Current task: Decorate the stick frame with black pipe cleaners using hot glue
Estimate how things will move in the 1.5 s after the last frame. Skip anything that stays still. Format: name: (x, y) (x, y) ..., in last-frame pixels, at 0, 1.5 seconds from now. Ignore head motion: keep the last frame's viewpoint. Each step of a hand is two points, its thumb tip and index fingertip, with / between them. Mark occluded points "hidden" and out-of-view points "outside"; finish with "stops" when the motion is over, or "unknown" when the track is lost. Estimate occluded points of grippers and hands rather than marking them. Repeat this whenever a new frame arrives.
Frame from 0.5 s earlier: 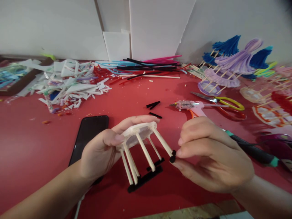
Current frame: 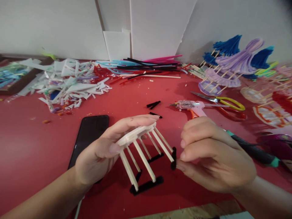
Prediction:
wooden stick frame with round white base: (141, 151) (138, 127)
left hand: (121, 150)/(151, 124) (126, 115)/(142, 110)
right hand: (177, 155)/(183, 160) (196, 113)/(205, 114)

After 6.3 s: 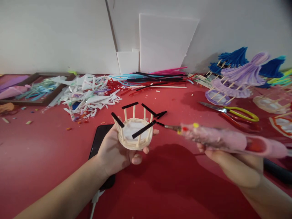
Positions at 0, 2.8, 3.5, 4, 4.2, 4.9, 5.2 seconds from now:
wooden stick frame with round white base: (136, 129) (145, 145) (142, 146) (141, 132) (142, 139) (149, 147) (150, 147)
pink hot glue gun: (224, 139) (233, 141) (219, 130) (199, 116) stops
short black pipe cleaner piece: (160, 123) (160, 123) (160, 123) (160, 123) (160, 123) (186, 133) (179, 139)
left hand: (130, 120)/(148, 123) (126, 117)/(155, 124) (131, 117)/(159, 120) (122, 115)/(145, 122) (123, 117)/(147, 124) (133, 121)/(148, 126) (133, 122)/(148, 126)
right hand: (202, 143)/(203, 142) (237, 143)/(228, 152) (209, 129)/(207, 132) (198, 119)/(201, 119) (178, 127)/(174, 124) (184, 132)/(188, 136) (180, 137)/(184, 143)

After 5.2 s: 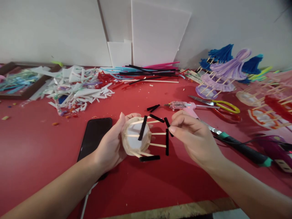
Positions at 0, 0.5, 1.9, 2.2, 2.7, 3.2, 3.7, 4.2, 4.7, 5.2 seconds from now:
short black pipe cleaner piece: (169, 127) (167, 127) (165, 125) (164, 124) (165, 124) (164, 124) (168, 133) (170, 137) stops
left hand: (125, 115)/(140, 117) (127, 115)/(141, 118) (123, 114)/(142, 111) (121, 114)/(140, 110) (122, 113)/(141, 109) (121, 113)/(140, 109) (127, 112)/(141, 116) (126, 113)/(142, 118) stops
right hand: (170, 127)/(174, 132) (168, 128)/(172, 133) (171, 127)/(172, 132) (168, 130)/(171, 136) (167, 130)/(170, 135) (166, 130)/(168, 136) (172, 130)/(174, 131) (171, 133)/(171, 135) (170, 134)/(172, 136) (170, 135)/(170, 131)

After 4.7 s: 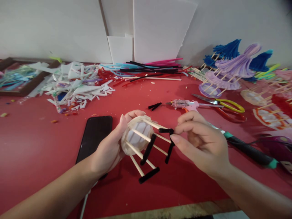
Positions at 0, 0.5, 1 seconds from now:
short black pipe cleaner piece: (172, 137) (173, 138) (175, 144)
right hand: (173, 134)/(175, 137) (173, 135)/(173, 130) (174, 135)/(171, 135)

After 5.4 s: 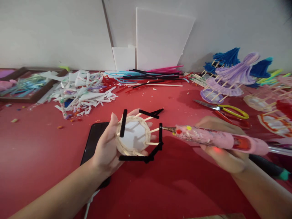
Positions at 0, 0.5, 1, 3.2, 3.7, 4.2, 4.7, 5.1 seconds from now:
wooden stick frame with round white base: (136, 136) (136, 137) (136, 138) (140, 142) (138, 140) (130, 129) (130, 130) (134, 133)
pink hot glue gun: hidden hidden (219, 134) hidden (200, 108) (193, 116) (197, 113) (197, 113)
short black pipe cleaner piece: (154, 152) (154, 153) (152, 158) (159, 164) (157, 160) (145, 134) (148, 138) (154, 143)
short black pipe cleaner piece: (159, 112) (159, 112) (159, 112) (159, 112) (159, 112) (159, 112) (161, 110) (163, 108)
left hand: (117, 112)/(138, 110) (124, 115)/(138, 108) (119, 114)/(139, 111) (121, 115)/(145, 115) (121, 115)/(142, 112) (116, 112)/(133, 110) (119, 113)/(134, 109) (122, 115)/(137, 108)

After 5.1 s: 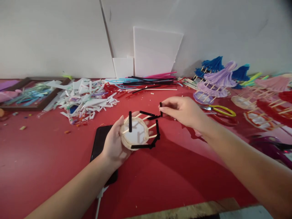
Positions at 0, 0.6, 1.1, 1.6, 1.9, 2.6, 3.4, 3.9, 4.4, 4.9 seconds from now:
wooden stick frame with round white base: (137, 133) (147, 141) (148, 143) (146, 144) (147, 146) (146, 145) (149, 148) (150, 149) (146, 144) (145, 142)
short black pipe cleaner piece: (155, 141) (168, 155) (168, 158) (166, 162) (166, 165) (165, 165) (168, 169) (169, 171) (164, 163) (163, 159)
short black pipe cleaner piece: (161, 109) (176, 130) (172, 131) (172, 131) (174, 134) (174, 135) (175, 138) (176, 139) (170, 132) (168, 130)
left hand: (126, 117)/(138, 111) (138, 121)/(148, 120) (140, 121)/(150, 120) (136, 120)/(152, 119) (138, 121)/(153, 120) (137, 121)/(154, 121) (140, 122)/(156, 123) (142, 124)/(155, 123) (137, 122)/(154, 119) (136, 121)/(150, 116)
right hand: (160, 109)/(159, 108) (172, 128)/(176, 131) (170, 130)/(173, 134) (177, 155)/(169, 116) (176, 155)/(169, 118) (181, 151)/(168, 121) (172, 134)/(173, 133) (172, 137)/(177, 137) (172, 138)/(172, 137) (170, 138)/(172, 143)

